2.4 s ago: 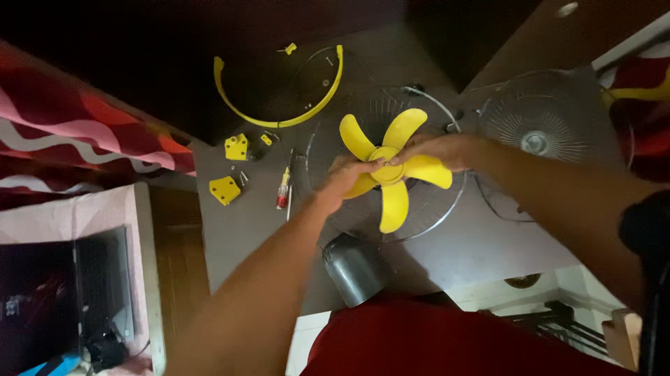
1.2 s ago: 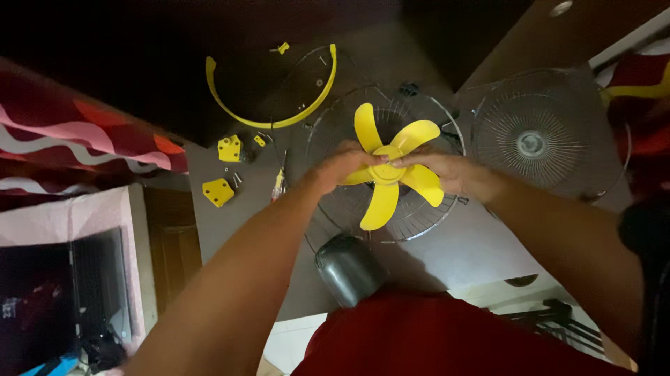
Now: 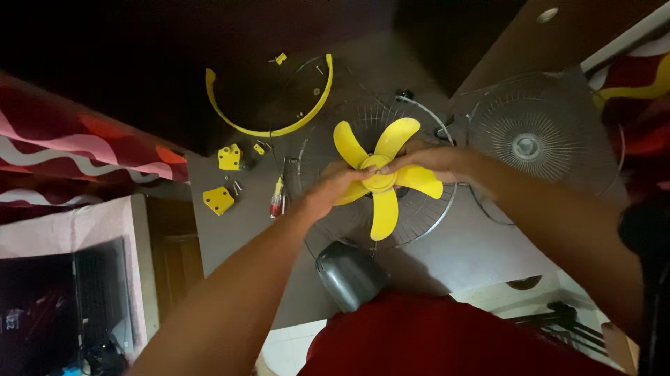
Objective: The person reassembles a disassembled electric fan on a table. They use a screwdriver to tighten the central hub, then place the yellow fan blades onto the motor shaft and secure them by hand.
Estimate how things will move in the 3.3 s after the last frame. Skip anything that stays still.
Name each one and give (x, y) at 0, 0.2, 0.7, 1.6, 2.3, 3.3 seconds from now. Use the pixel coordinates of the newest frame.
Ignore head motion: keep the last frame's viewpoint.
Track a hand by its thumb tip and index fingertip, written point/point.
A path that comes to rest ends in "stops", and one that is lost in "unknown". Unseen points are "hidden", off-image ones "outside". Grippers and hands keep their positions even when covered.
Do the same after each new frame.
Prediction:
right hand: (386, 171)/(379, 167) (390, 169)/(383, 164) (384, 167)/(384, 161) (391, 157)/(385, 153) (387, 161)/(387, 160) (388, 172)/(380, 156)

